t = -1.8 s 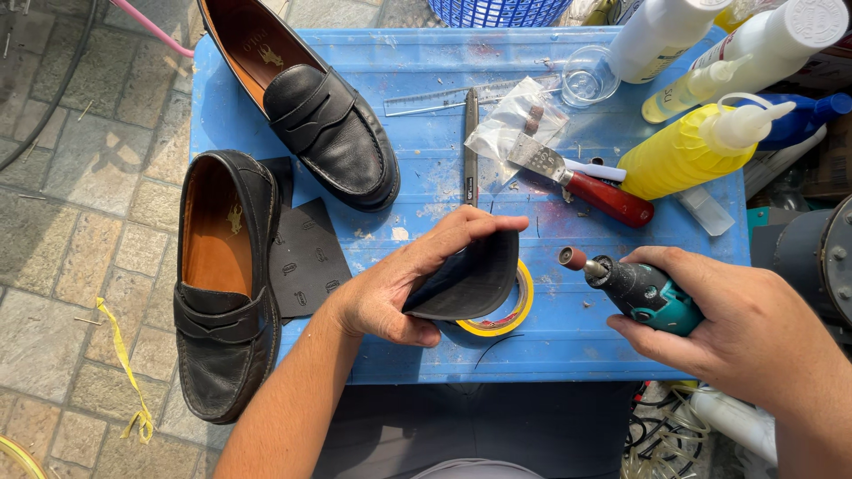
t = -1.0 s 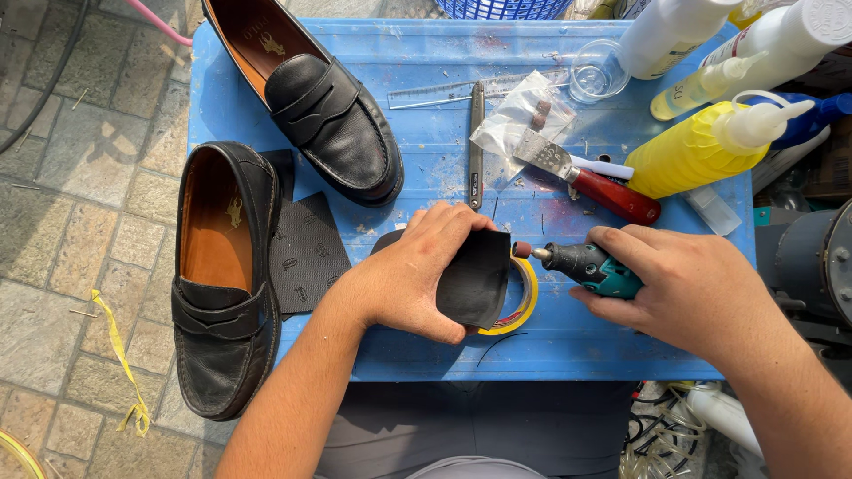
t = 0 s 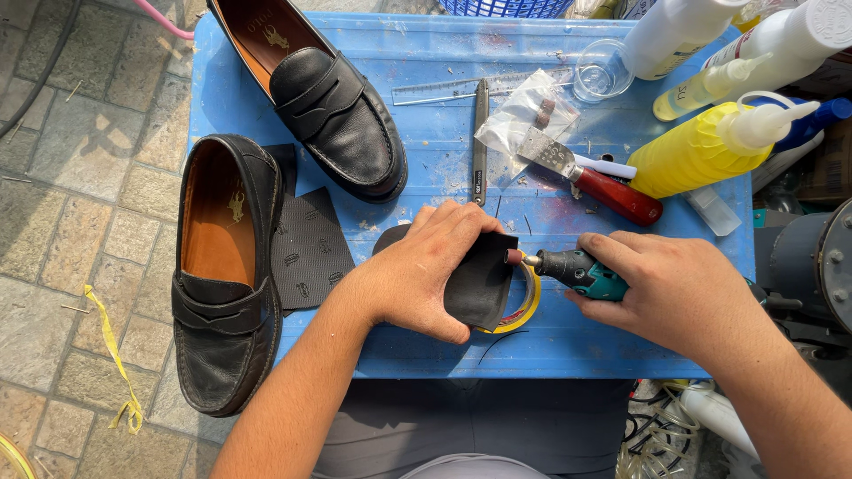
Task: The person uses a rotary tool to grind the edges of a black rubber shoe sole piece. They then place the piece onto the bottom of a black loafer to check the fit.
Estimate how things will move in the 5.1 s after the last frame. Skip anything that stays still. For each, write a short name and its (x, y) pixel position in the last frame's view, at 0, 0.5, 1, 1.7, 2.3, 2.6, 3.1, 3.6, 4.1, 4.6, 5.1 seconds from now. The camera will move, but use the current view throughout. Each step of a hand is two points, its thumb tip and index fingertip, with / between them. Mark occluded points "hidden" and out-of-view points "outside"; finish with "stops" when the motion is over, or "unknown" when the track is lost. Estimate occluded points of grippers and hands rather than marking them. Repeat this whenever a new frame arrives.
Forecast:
black rubber sole piece: (463, 275) (463, 274) (461, 275) (464, 276) (465, 277) (465, 277) (465, 277) (475, 266) (475, 260) stops
teal and black rotary tool: (595, 275) (601, 266) (599, 264) (593, 285) (596, 288) (597, 293) (596, 288) (607, 286) (607, 276) (601, 298) (609, 288)
left hand: (459, 335)/(498, 229) (460, 336)/(501, 232) (457, 335)/(501, 232) (458, 336)/(500, 232) (459, 336)/(500, 231) (459, 336)/(499, 232) (460, 336)/(499, 232) (478, 323)/(503, 217) (487, 320)/(498, 209) (483, 314)/(497, 205) (487, 311)/(498, 200)
right hand: (571, 302)/(579, 241) (576, 296)/(593, 232) (573, 293)/(586, 232) (572, 316)/(573, 250) (572, 315)/(575, 252) (570, 321)/(573, 259) (568, 316)/(574, 254) (572, 313)/(584, 249) (580, 305)/(590, 244) (572, 329)/(579, 264) (583, 315)/(594, 253)

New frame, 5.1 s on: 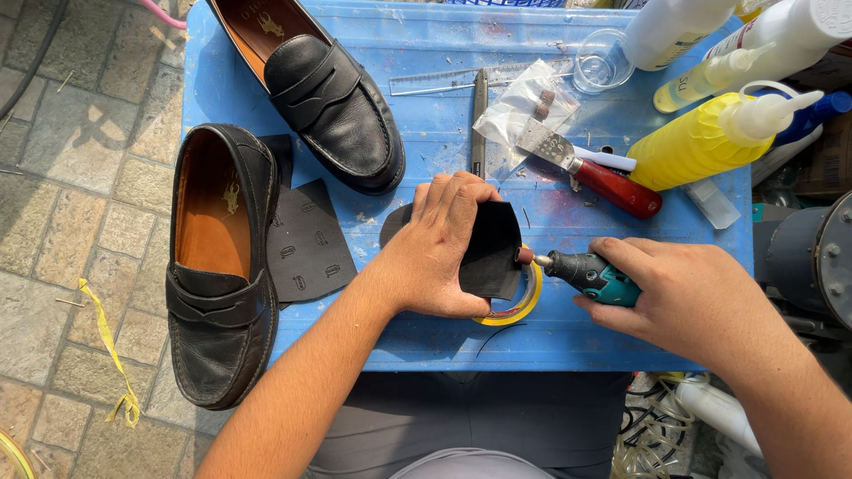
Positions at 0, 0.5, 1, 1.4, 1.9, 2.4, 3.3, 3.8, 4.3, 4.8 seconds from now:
teal and black rotary tool: (606, 281) (599, 302) (606, 289) (603, 296) (604, 311) (603, 301) (605, 322) (608, 309) (605, 313) (611, 301)
left hand: (484, 304)/(495, 192) (490, 305)/(494, 192) (491, 301)/(494, 193) (490, 300)/(492, 190) (488, 297)/(493, 190) (493, 296)/(492, 185) (489, 292)/(490, 187) (499, 289)/(487, 180) stops
right hand: (580, 308)/(591, 246) (578, 329)/(585, 270) (586, 322)/(599, 260) (588, 329)/(599, 271) (580, 342)/(593, 274) (589, 332)/(607, 276) (581, 351)/(601, 291) (580, 341)/(605, 289) (573, 341)/(603, 294) (582, 331)/(613, 286)

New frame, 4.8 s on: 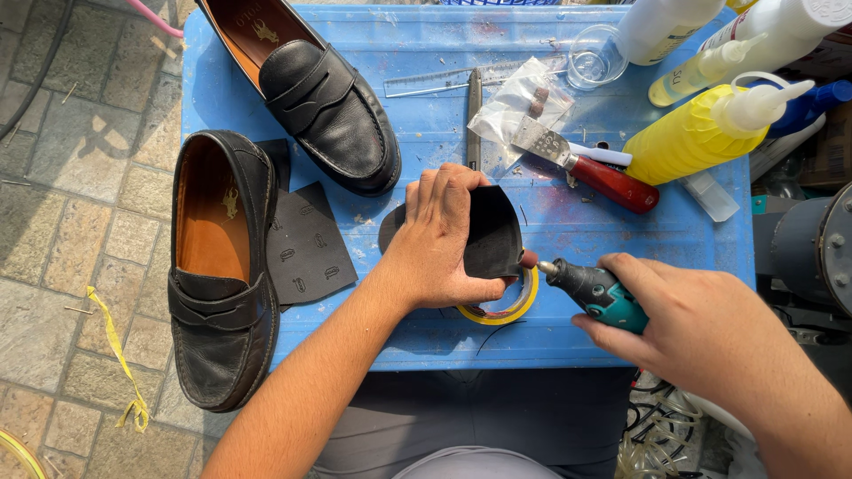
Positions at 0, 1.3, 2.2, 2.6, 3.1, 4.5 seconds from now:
black rubber sole piece: (477, 234) (473, 261) stops
teal and black rotary tool: (611, 298) (605, 257) (596, 285) (606, 256) (601, 284) (599, 279)
left hand: (496, 285)/(483, 178) (477, 320)/(513, 198) (478, 321)/(508, 210) (480, 323)/(513, 206) (485, 322)/(512, 208) (483, 323)/(508, 210)
right hand: (582, 329)/(613, 282) (585, 288)/(602, 227) (577, 318)/(580, 251) (582, 286)/(598, 222) (578, 318)/(582, 257) (572, 310)/(584, 247)

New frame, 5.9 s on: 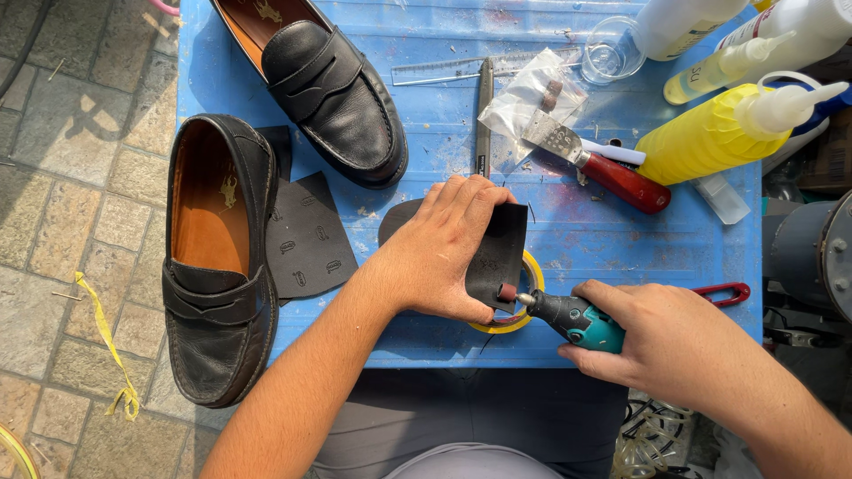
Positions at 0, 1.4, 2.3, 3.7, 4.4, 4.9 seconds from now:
black rubber sole piece: (479, 255) (476, 259) (478, 259) (477, 257) (477, 255) (467, 238)
teal and black rotary tool: (592, 326) (607, 252) (592, 306) (589, 316) (600, 330) (634, 276)
left hand: (501, 310)/(511, 201) (481, 316)/(513, 205) (482, 313)/(511, 209) (481, 314)/(506, 208) (484, 314)/(509, 210) (468, 297)/(503, 196)
right hand: (565, 362)/(576, 304) (592, 278)/(609, 220) (577, 338)/(586, 286) (561, 347)/(574, 289) (575, 367)/(575, 305) (598, 309)/(616, 246)

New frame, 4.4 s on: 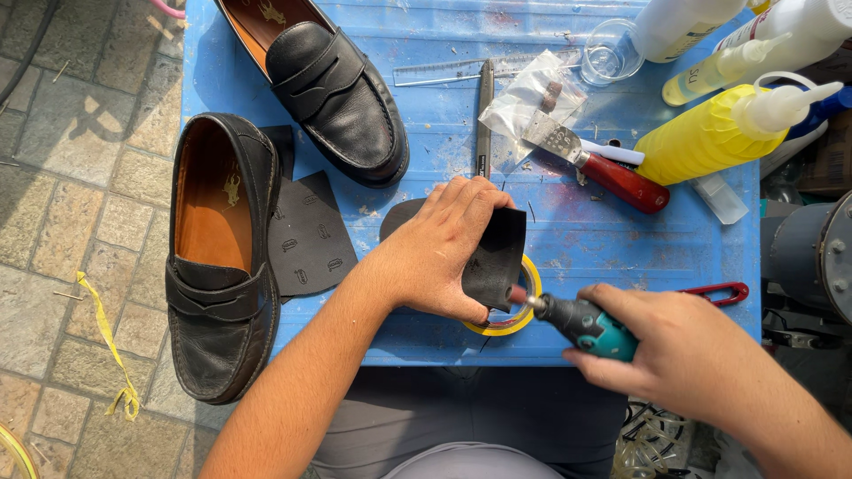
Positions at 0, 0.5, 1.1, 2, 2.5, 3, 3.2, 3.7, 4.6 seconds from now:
black rubber sole piece: (477, 255) (467, 238) (463, 258) (463, 257) (465, 249) (466, 246) (467, 246) (470, 247) (474, 242)
teal and black rotary tool: (599, 330) (633, 276) (623, 272) (596, 282) (601, 269) (601, 292) (600, 282) (598, 306) (603, 305)
left hand: (484, 314)/(509, 210) (468, 296)/(502, 197) (464, 318)/(508, 211) (461, 316)/(501, 216) (465, 306)/(495, 200) (467, 305)/(495, 197) (469, 304)/(493, 198) (470, 304)/(495, 194) (482, 302)/(497, 187)
right hand: (574, 366)/(575, 305) (597, 309)/(615, 247) (597, 299)/(620, 234) (571, 307)/(580, 245) (574, 299)/(588, 236) (572, 328)/(581, 261) (578, 312)/(591, 255) (570, 341)/(578, 276) (581, 341)/(595, 280)

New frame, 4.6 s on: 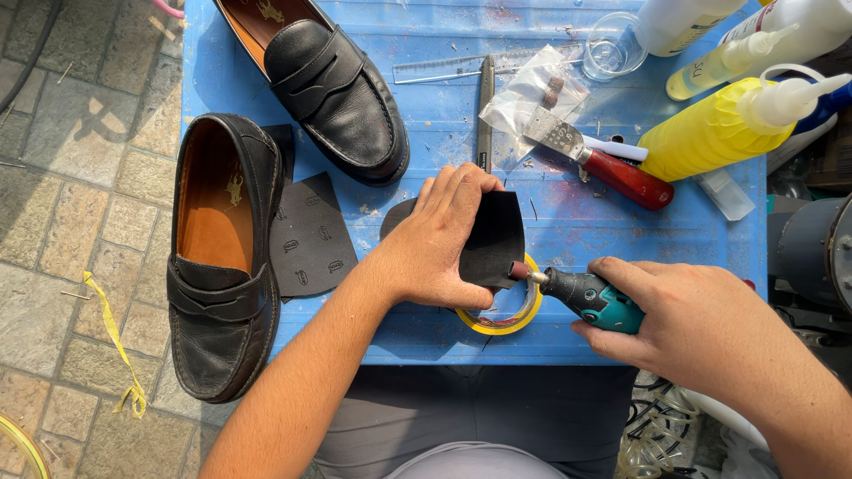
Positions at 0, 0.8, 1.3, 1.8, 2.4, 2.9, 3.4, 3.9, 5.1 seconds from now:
teal and black rotary tool: (607, 302) (606, 303) (608, 300) (605, 308) (608, 295) (609, 255) (602, 270) (606, 250) (611, 252)
left hand: (484, 300)/(499, 184) (487, 291)/(497, 182) (486, 290)/(495, 182) (490, 290)/(497, 181) (488, 290)/(496, 181) (473, 307)/(517, 207) (474, 310)/(515, 208) (475, 312)/(516, 208) (482, 314)/(522, 204)
right hand: (585, 339)/(600, 277) (586, 335)/(605, 277) (592, 331)/(609, 274) (588, 340)/(602, 274) (590, 330)/(602, 264) (596, 287)/(609, 221) (581, 301)/(589, 232) (593, 280)/(607, 215) (594, 285)/(608, 216)

